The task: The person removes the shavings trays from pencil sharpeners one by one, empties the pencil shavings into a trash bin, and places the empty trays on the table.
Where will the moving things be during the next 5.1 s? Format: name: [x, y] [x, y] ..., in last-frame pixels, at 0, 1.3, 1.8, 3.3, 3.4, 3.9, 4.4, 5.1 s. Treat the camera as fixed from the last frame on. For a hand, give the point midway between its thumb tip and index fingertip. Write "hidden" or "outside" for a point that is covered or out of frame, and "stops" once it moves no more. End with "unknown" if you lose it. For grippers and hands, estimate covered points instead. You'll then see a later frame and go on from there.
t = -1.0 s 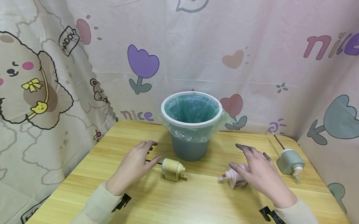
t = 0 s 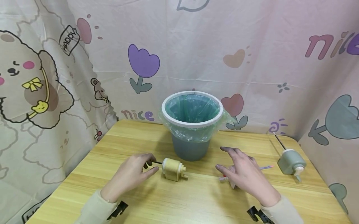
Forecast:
left hand: [153, 168] [154, 174] [154, 175] [154, 179] stops
right hand: [216, 157] [201, 161] [194, 163] [176, 166] [175, 166] [173, 166] [171, 166] [169, 168]

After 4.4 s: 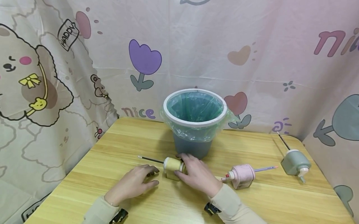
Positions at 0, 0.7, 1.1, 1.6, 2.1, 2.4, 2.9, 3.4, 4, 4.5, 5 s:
yellow pencil sharpener with black pencil: [173, 168] [173, 168] [173, 168] [177, 171] [182, 172] [184, 171] [188, 172] [190, 173] [193, 174] stops
left hand: [154, 179] [154, 179] [154, 180] [157, 179] [160, 180] [163, 179] [170, 179] [178, 177] [182, 178] [183, 181] [181, 182]
right hand: [172, 166] [170, 168] [170, 169] [174, 172] [179, 171] [181, 171] [185, 173] [188, 175] [190, 175] stops

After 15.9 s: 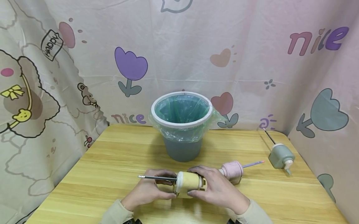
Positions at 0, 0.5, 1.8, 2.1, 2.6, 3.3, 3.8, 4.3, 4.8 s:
yellow pencil sharpener with black pencil: [188, 183] [189, 182] [190, 182] [189, 182] [194, 178] [194, 181] [193, 184] [191, 186] [190, 187]
clear yellowish shavings tray: hidden [175, 187] [175, 186] [175, 186] [175, 180] [168, 173] [162, 169] [157, 161] [151, 155]
left hand: [174, 189] [174, 188] [172, 188] [172, 187] [165, 181] [158, 176] [153, 170] [146, 164] [140, 158]
right hand: [184, 186] [184, 185] [184, 185] [185, 185] [190, 180] [190, 183] [188, 186] [187, 188] [186, 189]

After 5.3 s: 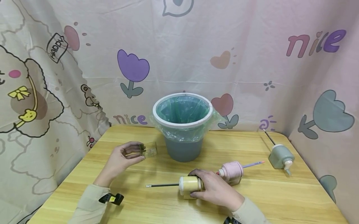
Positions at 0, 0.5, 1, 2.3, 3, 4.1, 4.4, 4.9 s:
clear yellowish shavings tray: [149, 150] [146, 146] [143, 138] [149, 115] [154, 106] [171, 105] [173, 107] [173, 107]
left hand: [138, 153] [134, 148] [131, 140] [138, 115] [143, 105] [164, 105] [166, 106] [167, 108]
right hand: [186, 188] [187, 180] [197, 163] [212, 122] [209, 116] stops

